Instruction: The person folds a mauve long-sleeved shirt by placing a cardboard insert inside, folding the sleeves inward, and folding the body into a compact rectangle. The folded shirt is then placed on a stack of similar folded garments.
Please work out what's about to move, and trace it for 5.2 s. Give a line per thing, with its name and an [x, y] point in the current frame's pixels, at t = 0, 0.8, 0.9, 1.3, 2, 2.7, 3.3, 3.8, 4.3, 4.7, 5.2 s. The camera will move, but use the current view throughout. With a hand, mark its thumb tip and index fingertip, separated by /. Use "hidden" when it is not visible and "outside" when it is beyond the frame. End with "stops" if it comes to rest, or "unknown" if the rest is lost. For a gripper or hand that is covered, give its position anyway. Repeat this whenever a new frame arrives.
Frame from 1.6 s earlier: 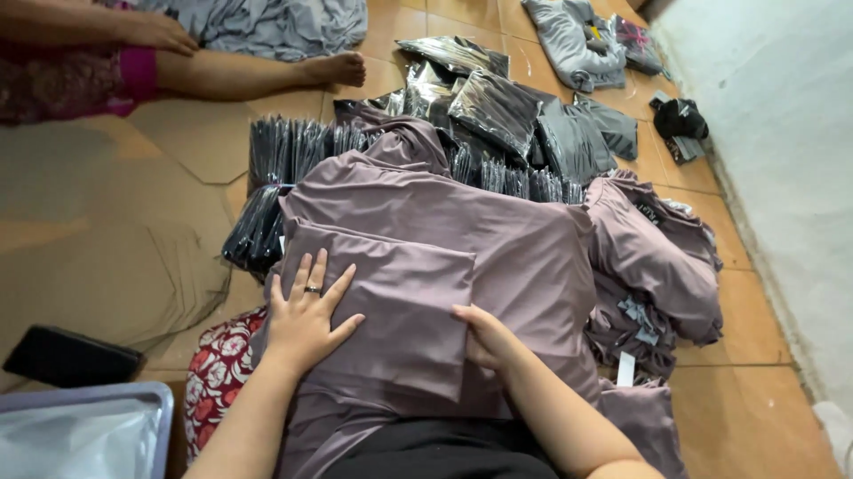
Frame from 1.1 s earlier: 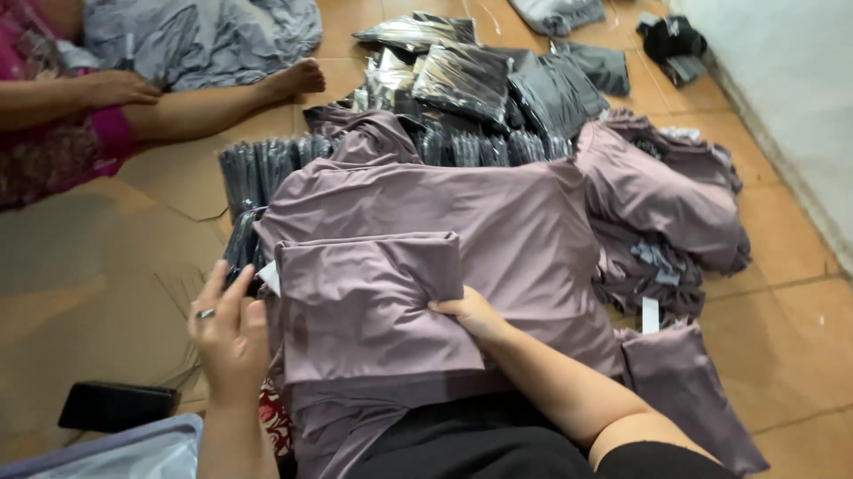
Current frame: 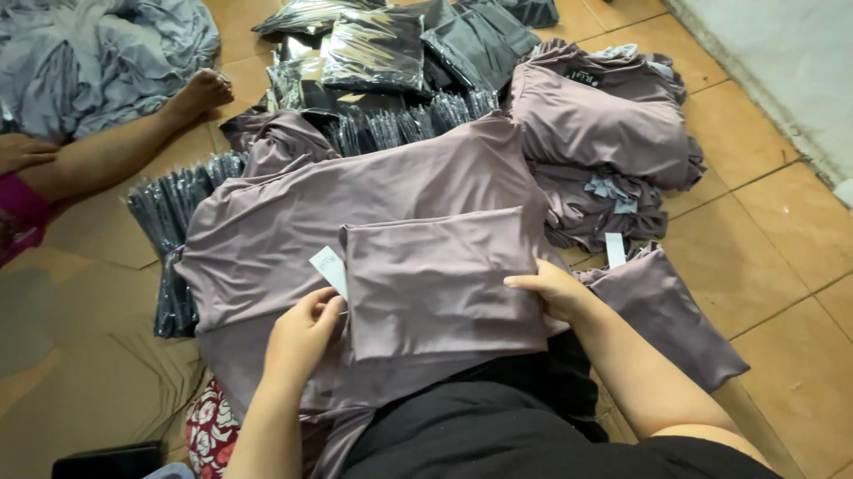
folded mauve shirt: [443, 283] [514, 259] [562, 241] [709, 295] [672, 317] [613, 313] stops
mauve long-sleeved shirt: [320, 233] [320, 233] [320, 233] [320, 233] [320, 233] [320, 233] [340, 306] [296, 325] [302, 310] [329, 293] [353, 284]
left hand: [339, 300]/[331, 292] [331, 279]/[331, 269] [330, 270]/[333, 262] [353, 270]/[361, 263] [300, 294]/[306, 286] [253, 313]/[213, 290] [246, 382]/[197, 373] [234, 369]/[218, 351] [206, 337]/[213, 341] [219, 291]/[216, 293] [266, 231]/[263, 211]
right hand: [500, 282]/[499, 261] [550, 291]/[540, 280] [597, 296]/[590, 287] [707, 353]/[703, 354] [705, 356]/[767, 372] [609, 257]/[639, 250] [465, 135]/[466, 138] [464, 122]/[467, 123] [444, 140]/[449, 144] [449, 137]/[453, 141] [440, 134]/[448, 139]

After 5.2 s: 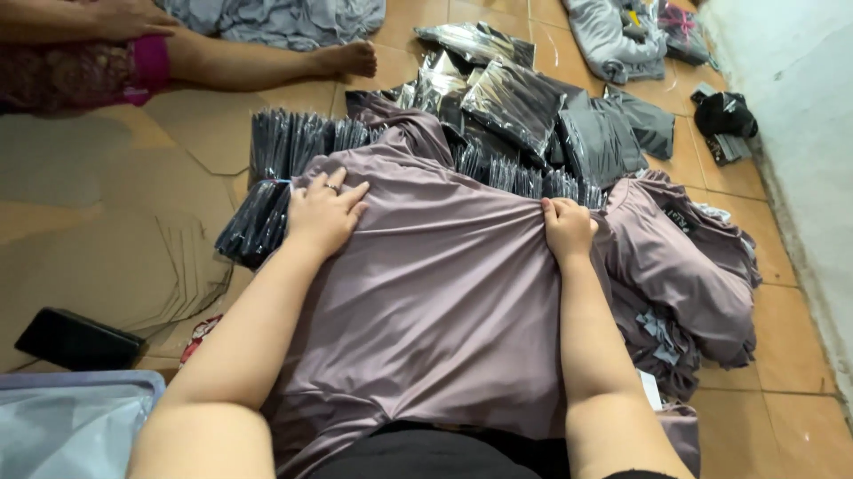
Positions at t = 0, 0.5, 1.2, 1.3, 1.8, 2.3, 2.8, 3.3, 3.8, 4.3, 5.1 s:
mauve long-sleeved shirt: [433, 293] [413, 289] [395, 284] [392, 281] [390, 290] [298, 395] [298, 395] [342, 366] [340, 376] [392, 376] [444, 336]
brown cardboard insert: hidden hidden [67, 280] [64, 278] [44, 268] [280, 245] [391, 231] [340, 244] [335, 252] [346, 262] [346, 262]
left hand: [356, 200]/[362, 181] [314, 167]/[308, 144] [175, 279]/[136, 273] [179, 279]/[138, 276] [107, 266]/[113, 266] [183, 329]/[219, 325] [222, 322]/[225, 312] [261, 377]/[238, 375] [232, 386]/[235, 401] [257, 446]/[268, 437] outside
right hand: [544, 197]/[544, 205] [549, 198]/[549, 206] [554, 191]/[554, 201] [555, 193]/[554, 197] [552, 192]/[559, 196] [447, 261]/[494, 224] [508, 297]/[492, 268] [393, 316]/[359, 298] [363, 359]/[348, 322] [394, 431]/[387, 397] [636, 430]/[617, 409]

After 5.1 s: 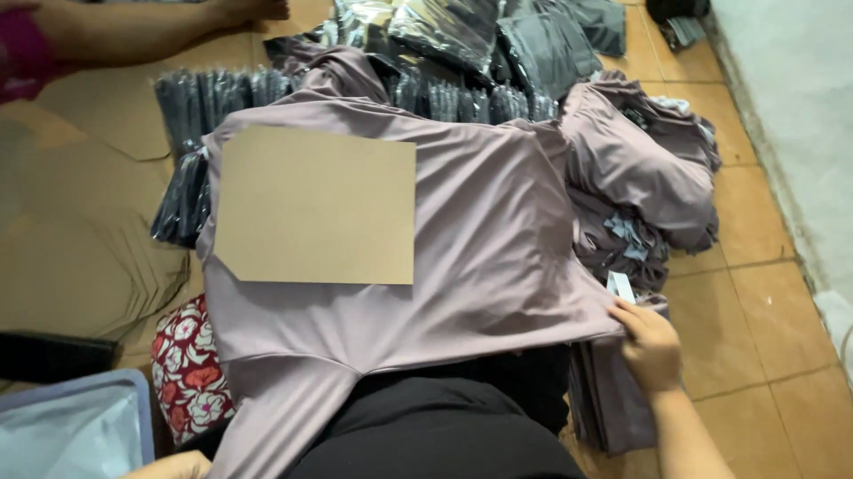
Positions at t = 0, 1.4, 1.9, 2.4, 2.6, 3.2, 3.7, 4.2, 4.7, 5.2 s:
mauve long-sleeved shirt: [426, 273] [400, 240] [390, 258] [354, 266] [348, 256] [332, 256] [358, 256] [377, 254] [407, 239] [395, 236]
left hand: outside/[229, 467] [231, 250]/[232, 261] [259, 291]/[248, 270] [340, 281]/[340, 249] [332, 257]/[318, 220] [334, 264]/[287, 196] [307, 243]/[295, 233] [282, 248]/[296, 241] [312, 232]/[315, 224] [393, 220]/[375, 182]
right hand: [625, 323]/[606, 308] [624, 235]/[618, 249] [590, 245]/[595, 237] [405, 179]/[400, 178] [404, 184]/[402, 186] [337, 66]/[344, 71] outside [628, 130]/[631, 137] [519, 185]/[509, 179] [412, 171]/[415, 167]

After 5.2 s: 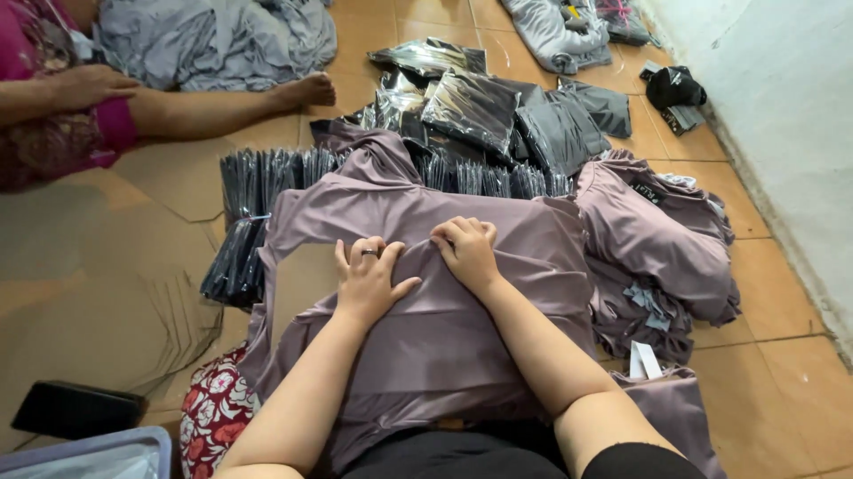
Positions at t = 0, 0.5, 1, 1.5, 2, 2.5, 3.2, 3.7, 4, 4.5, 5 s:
mauve long-sleeved shirt: [420, 299] [422, 307] [424, 304] [439, 298] [442, 296] [422, 291] [418, 308] [428, 318] [430, 317] [409, 319] [389, 320]
left hand: [413, 283]/[399, 247] [412, 282]/[397, 248] [365, 230]/[357, 212] [350, 165]/[321, 177] [335, 150]/[320, 158] [326, 145]/[322, 150] [315, 329]/[310, 337] [304, 334]/[288, 354] [303, 336]/[290, 354] [318, 328]/[314, 333] [320, 331]/[315, 338]
right hand: [433, 238]/[436, 235] [426, 246]/[431, 252] [427, 251]/[426, 249] [425, 251]/[428, 248] [427, 250]/[429, 248] [421, 252]/[432, 219] [499, 274]/[486, 256] [634, 304]/[629, 307] [610, 309]/[617, 289] [481, 221]/[471, 208] [394, 161]/[391, 164]

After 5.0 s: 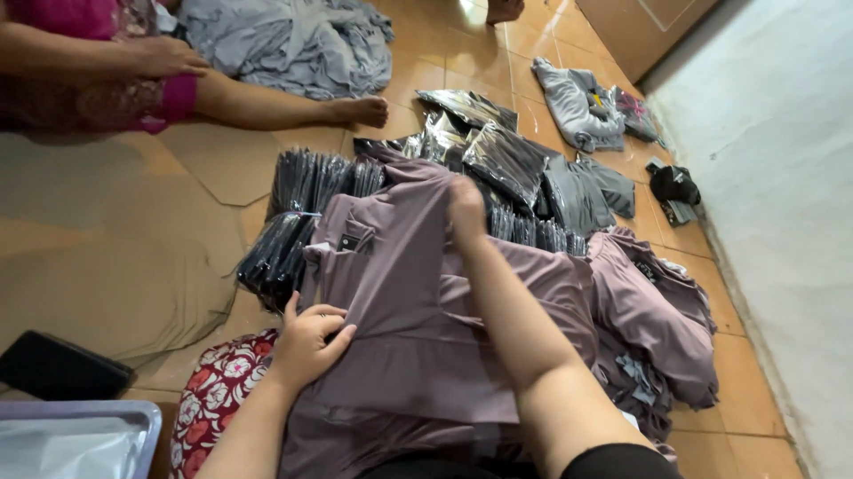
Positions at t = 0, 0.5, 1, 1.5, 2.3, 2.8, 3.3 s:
mauve long-sleeved shirt: [420, 333] [456, 342] [460, 351] [450, 342] [451, 330] stops
left hand: [353, 330]/[345, 336] [350, 347]/[359, 337] [361, 313]/[350, 320] [471, 373]/[491, 331] [469, 400]/[491, 330] stops
right hand: [453, 186]/[449, 190] outside [658, 385]/[666, 377] [590, 349]/[583, 361] [591, 344]/[588, 328] [599, 350]/[596, 343] [593, 378]/[588, 360]

